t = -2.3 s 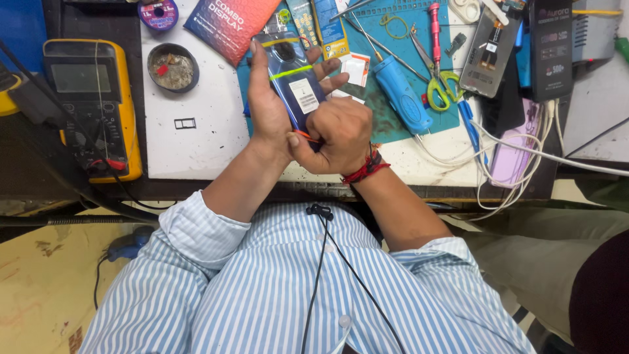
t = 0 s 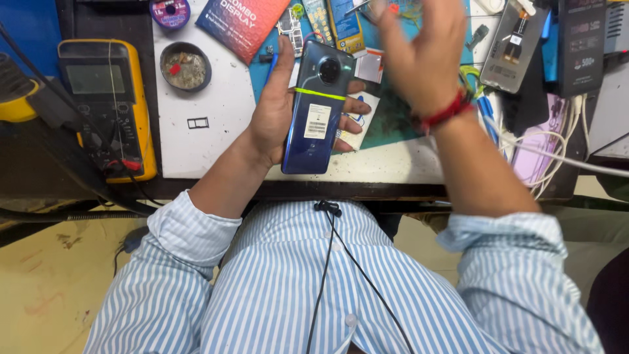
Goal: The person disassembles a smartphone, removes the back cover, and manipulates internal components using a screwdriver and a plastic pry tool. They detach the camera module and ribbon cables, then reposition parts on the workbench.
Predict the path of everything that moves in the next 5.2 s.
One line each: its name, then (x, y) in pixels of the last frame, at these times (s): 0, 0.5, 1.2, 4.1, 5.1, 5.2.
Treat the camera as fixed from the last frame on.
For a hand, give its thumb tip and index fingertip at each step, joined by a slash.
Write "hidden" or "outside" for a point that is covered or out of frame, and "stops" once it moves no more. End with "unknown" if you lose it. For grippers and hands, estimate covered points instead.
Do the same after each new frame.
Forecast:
neon green rubber band: (319, 93) (307, 94) (308, 155) hidden hidden hidden
pink utility knife: hidden hidden hidden (489, 18) (401, 139) (401, 139)
left hand: (275, 41)/(363, 80) (296, 55)/(348, 69) (282, 42)/(346, 68) (333, 150)/(317, 86) stops
right hand: (378, 7)/outside (303, 192)/(320, 94) (298, 178)/(312, 148) outside/(459, 11) (388, 124)/(390, 115) (388, 124)/(390, 115)

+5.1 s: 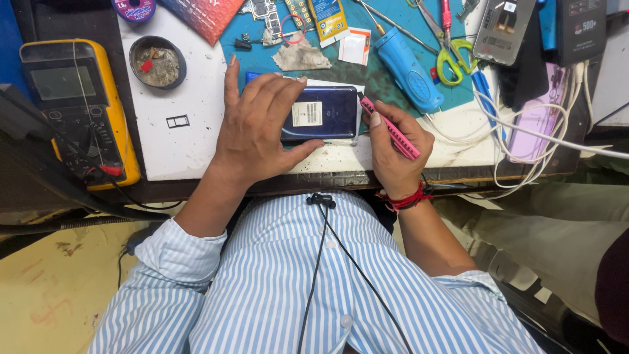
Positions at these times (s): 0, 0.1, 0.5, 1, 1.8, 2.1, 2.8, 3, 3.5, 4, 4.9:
smartphone body: (307, 113) (307, 113) (306, 115) (306, 113) (312, 114) (323, 107) (343, 102) (341, 94) (352, 92) (353, 92) (334, 116)
blue phone back cover: (307, 113) (307, 113) (306, 115) (306, 113) (312, 114) (324, 107) (344, 102) (341, 94) (352, 90) (354, 89) (338, 93)
pink utility knife: (390, 129) (390, 129) (389, 130) (378, 152) (410, 124) (433, 124) (449, 91) (444, 83) (443, 108) (425, 113) (430, 123)
left hand: (321, 145)/(300, 81) (322, 145)/(300, 80) (324, 145)/(298, 84) (323, 145)/(296, 82) (326, 149)/(306, 73) (334, 140)/(328, 66) (366, 126)/(368, 60) (367, 130)/(361, 46) (367, 120)/(370, 46) (367, 122)/(370, 37) (336, 116)/(346, 64)
right hand: (375, 114)/(377, 104) (375, 114)/(376, 104) (375, 114)/(374, 106) (366, 137)/(370, 128) (405, 119)/(389, 111) (422, 118)/(406, 111) (426, 87)/(409, 80) (426, 78)/(406, 74) (420, 102)/(404, 98) (419, 105)/(399, 100) (434, 107)/(412, 108)

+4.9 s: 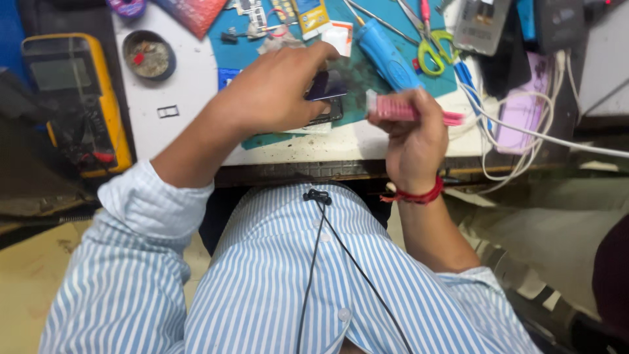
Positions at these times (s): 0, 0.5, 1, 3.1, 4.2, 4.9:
smartphone body: (319, 109) (280, 107) (282, 106) (284, 96) (314, 92) (315, 92)
blue phone back cover: (322, 86) (279, 57) (281, 51) hidden hidden hidden
pink utility knife: (413, 111) (317, 144) (320, 134) outside stops
red precision screwdriver: (426, 12) (426, 12) (426, 12) (426, 12) (405, 4) (443, 4)
left hand: (322, 109)/(329, 56) (291, 46)/(266, 31) (247, 55)/(213, 23) (269, 138)/(237, 61) (299, 132)/(271, 61) (300, 132)/(271, 60)
right hand: (418, 97)/(396, 99) (319, 147)/(306, 121) (319, 134)/(308, 110) unknown

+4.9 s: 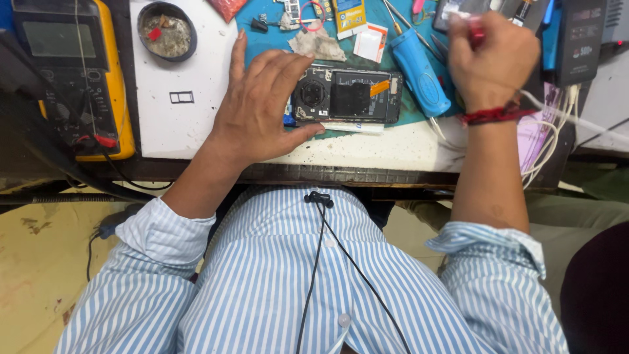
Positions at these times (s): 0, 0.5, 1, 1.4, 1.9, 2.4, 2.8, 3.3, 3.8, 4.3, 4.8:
smartphone body: (346, 95) (339, 94) (336, 94) (332, 94) (325, 94) (327, 93) (326, 93) (335, 96) (336, 96) (335, 97) (329, 97)
red precision screwdriver: (477, 32) (371, 69) (359, 81) (340, 90) (328, 79) (330, 78) (326, 80) (350, 71) (354, 64) (329, 69) (334, 52)
left hand: (320, 132)/(308, 55) (318, 130)/(304, 53) (319, 131)/(303, 53) (320, 132)/(303, 53) (320, 131)/(303, 52) (320, 133)/(302, 52) (319, 133)/(302, 53) (321, 126)/(308, 82) (307, 106)/(302, 101) stops
right hand: (454, 23)/(476, 39) (377, 68)/(425, 25) (365, 85)/(397, 63) (339, 97)/(361, 87) (345, 79)/(342, 59) (348, 76)/(345, 55) (350, 77)/(349, 52) (373, 72)/(395, 41) (375, 68)/(397, 38) (344, 70)/(351, 48) (346, 55)/(347, 28)

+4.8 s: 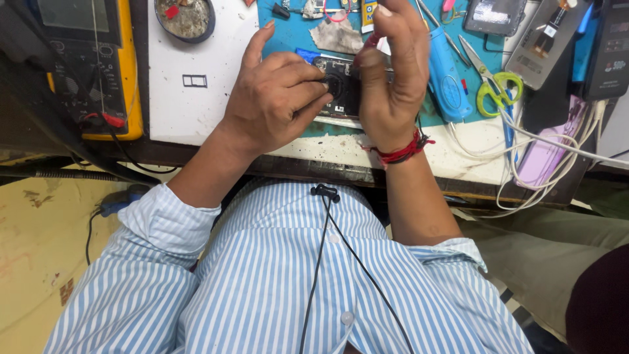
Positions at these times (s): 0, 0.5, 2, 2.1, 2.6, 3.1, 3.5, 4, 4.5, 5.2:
smartphone body: (351, 90) (350, 89) (342, 92) (361, 91) (361, 92) (361, 92) (339, 88) (351, 92) (351, 92) (328, 91)
red precision screwdriver: (371, 43) (368, 43) (349, 51) (347, 48) (338, 31) (335, 41) (338, 39) (371, 37) (351, 41) (322, 48)
left hand: (323, 99)/(318, 93) (323, 99)/(318, 93) (317, 92)/(318, 86) (317, 91)/(318, 83) (275, 41)/(276, 25) (319, 96)/(304, 19) (331, 127)/(312, 21) (303, 62)/(299, 52) (298, 69)/(292, 38) (329, 125)/(312, 55)
right hand: (372, 48)/(379, 18) (372, 48)/(376, 19) (357, 53)/(373, 28) (343, 54)/(356, 38) (337, 37)/(338, 10) (338, 33)/(334, 4) (346, 32)/(346, 1) (373, 45)/(405, 12) (327, 58)/(331, 39) (325, 37)/(318, 18)

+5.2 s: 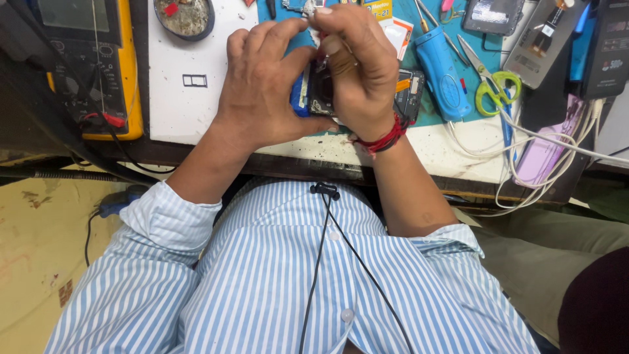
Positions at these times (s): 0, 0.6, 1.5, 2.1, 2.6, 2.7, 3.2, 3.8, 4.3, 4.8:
smartphone body: (329, 90) (354, 89) (339, 90) (357, 90) (359, 87) (338, 90) (335, 88) (367, 88) (380, 87) (381, 90)
red precision screwdriver: (323, 47) (332, 55) (343, 67) (327, 50) (336, 51) (337, 51) (337, 60) (349, 91) hidden hidden
left hand: (329, 125)/(312, 55) (331, 124)/(310, 54) (293, 62)/(288, 30) (329, 122)/(311, 18) (325, 127)/(309, 12) (327, 128)/(309, 13) (329, 127)/(316, 28) (294, 58)/(297, 31) (313, 124)/(325, 44) (323, 121)/(329, 34)
right hand: (326, 37)/(319, 18) (324, 38)/(322, 10) (349, 74)/(363, 46) (329, 60)/(325, 36) (335, 53)/(336, 25) (342, 50)/(341, 22) (351, 51)/(363, 15) (352, 97)/(378, 73) (326, 101)/(327, 89) (317, 102)/(310, 89)

